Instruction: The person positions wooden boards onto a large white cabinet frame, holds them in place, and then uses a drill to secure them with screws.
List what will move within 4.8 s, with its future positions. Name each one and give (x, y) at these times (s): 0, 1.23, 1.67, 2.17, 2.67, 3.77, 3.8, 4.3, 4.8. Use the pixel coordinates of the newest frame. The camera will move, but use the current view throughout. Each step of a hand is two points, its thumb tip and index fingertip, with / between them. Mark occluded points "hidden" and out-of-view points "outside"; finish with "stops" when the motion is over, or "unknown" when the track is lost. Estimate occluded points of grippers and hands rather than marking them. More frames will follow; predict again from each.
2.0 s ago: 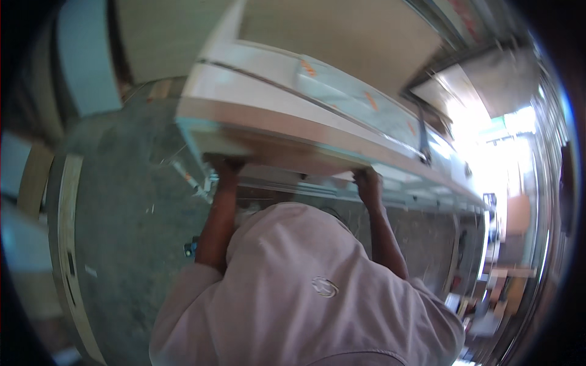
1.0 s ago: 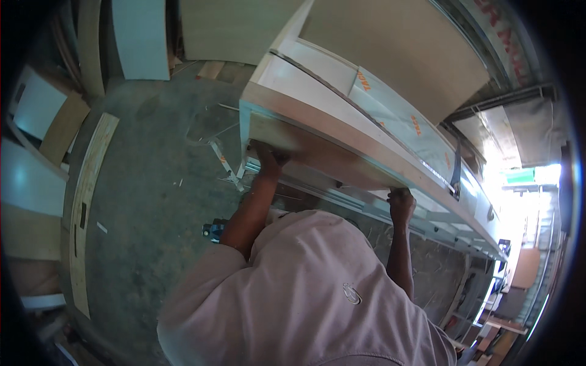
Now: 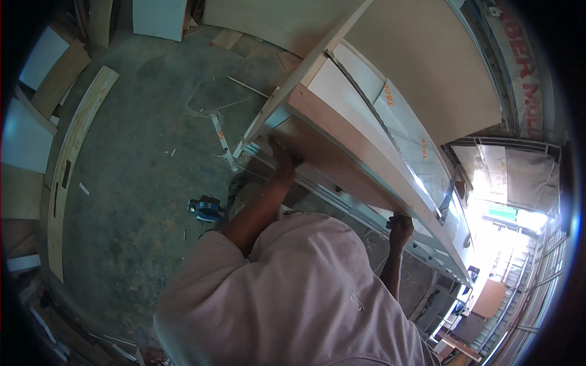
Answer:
rectangular plywood board: (341, 168) (305, 217) (412, 261) (394, 283) (398, 258) (402, 225) stops
left hand: (268, 135)/(288, 138) (287, 176)/(294, 181) (443, 210)/(425, 208) (407, 258)/(397, 250) (354, 210)/(337, 208) (367, 202)/(370, 201) (367, 200)/(369, 200) (366, 194)/(368, 194) (373, 195)/(377, 194)
right hand: (397, 214)/(396, 213) (396, 253)/(396, 239) (422, 280)/(439, 245) (416, 291)/(424, 282) (420, 272)/(421, 265) (421, 249)/(421, 244) (421, 248)/(421, 244) (425, 244)/(425, 241) (425, 243)/(426, 242)

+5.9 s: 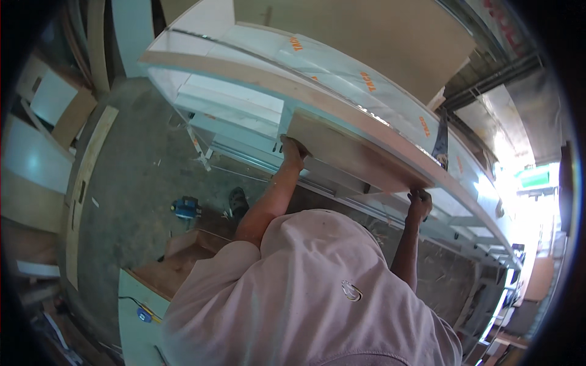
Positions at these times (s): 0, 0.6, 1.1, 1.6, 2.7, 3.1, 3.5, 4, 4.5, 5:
rectangular plywood board: (359, 157) (358, 155) (361, 156) (352, 145) (356, 161) (347, 153) (349, 149) (347, 148) (333, 147) (348, 152)
left hand: (280, 134)/(297, 131) (287, 136)/(295, 146) (301, 138)/(299, 139) (301, 136)/(287, 139) (287, 134)/(298, 132) (274, 124)/(287, 124) (276, 124)/(287, 129) (275, 117)/(283, 127) (267, 121)/(273, 130) (271, 120)/(277, 132)
right hand: (415, 188)/(417, 188) (416, 188)/(417, 191) (419, 189)/(420, 190) (412, 178)/(413, 178) (414, 191)/(415, 189) (410, 184)/(411, 182) (409, 185)/(409, 183) (401, 194)/(404, 191) (382, 188)/(373, 186) (413, 185)/(412, 185)

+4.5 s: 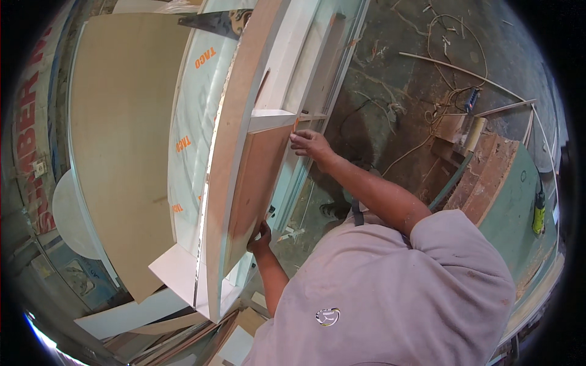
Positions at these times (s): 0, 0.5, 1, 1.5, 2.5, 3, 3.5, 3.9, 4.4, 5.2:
rectangular plywood board: (256, 186) (255, 185) (260, 181) (256, 187) (254, 195) (254, 195) (268, 164) (267, 161) (259, 172) (258, 174)
left hand: (245, 234)/(253, 225) (243, 232)/(254, 222) (245, 232)/(252, 219) (246, 229)/(248, 215) (252, 229)/(252, 214) (256, 226)/(258, 211) (253, 226)/(255, 211) (247, 223)/(249, 209) (245, 223)/(248, 209) (242, 231)/(247, 216)
right hand: (291, 136)/(293, 136) (268, 129)/(271, 124) (269, 125)/(273, 122) (262, 133)/(266, 122) (230, 243)/(205, 231) (229, 240)/(206, 232) (219, 245)/(197, 239) (302, 75)/(302, 73) (298, 122)/(295, 126) (297, 117)/(291, 118)

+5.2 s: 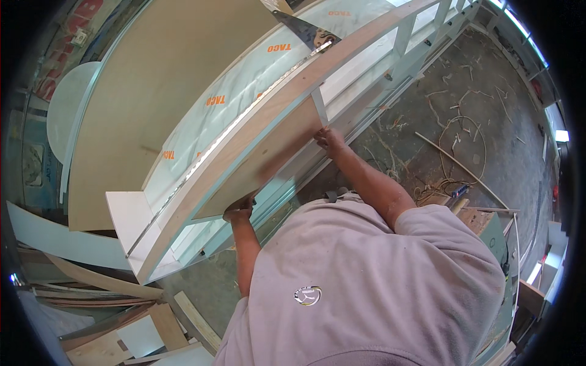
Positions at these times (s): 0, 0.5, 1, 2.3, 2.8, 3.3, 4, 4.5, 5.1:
rectangular plywood board: (266, 158) (269, 157) (282, 151) (297, 167) (349, 168) (383, 103) (375, 80) (364, 82) (363, 72)
left hand: (220, 204)/(231, 195) (224, 205)/(231, 195) (226, 217)/(228, 217) (245, 215)/(236, 216) (282, 198)/(269, 195) (336, 110)/(329, 108) (328, 104)/(322, 111) (319, 110)/(317, 119) (369, 60)/(350, 29)
right hand: (323, 129)/(317, 128) (323, 128)/(319, 126) (329, 124)/(325, 123) (369, 140)/(358, 134) (409, 139)/(404, 133) (419, 91)/(407, 86) (412, 65)/(399, 61) (393, 68)/(390, 67) (394, 69)/(392, 74)

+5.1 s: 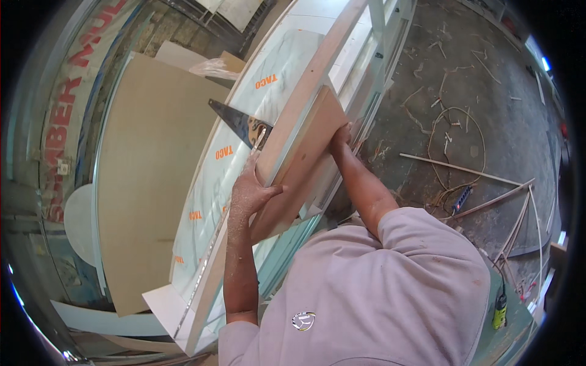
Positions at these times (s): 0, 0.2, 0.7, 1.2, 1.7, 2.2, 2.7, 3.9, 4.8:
left hand: (281, 187)/(253, 153) (282, 185)/(263, 154) (284, 172)/(273, 152) (280, 170)/(273, 151) (278, 173)/(272, 150) (280, 170)/(274, 149) (282, 167)/(274, 146) (279, 173)/(269, 149) (273, 184)/(269, 162)
right hand: (345, 121)/(346, 122) (345, 122)/(345, 125) (344, 126)/(341, 131) (341, 125)/(342, 131) (319, 152)/(315, 167) (316, 151)/(311, 163) (319, 145)/(310, 155) (320, 145)/(311, 156) (321, 144)/(316, 146)

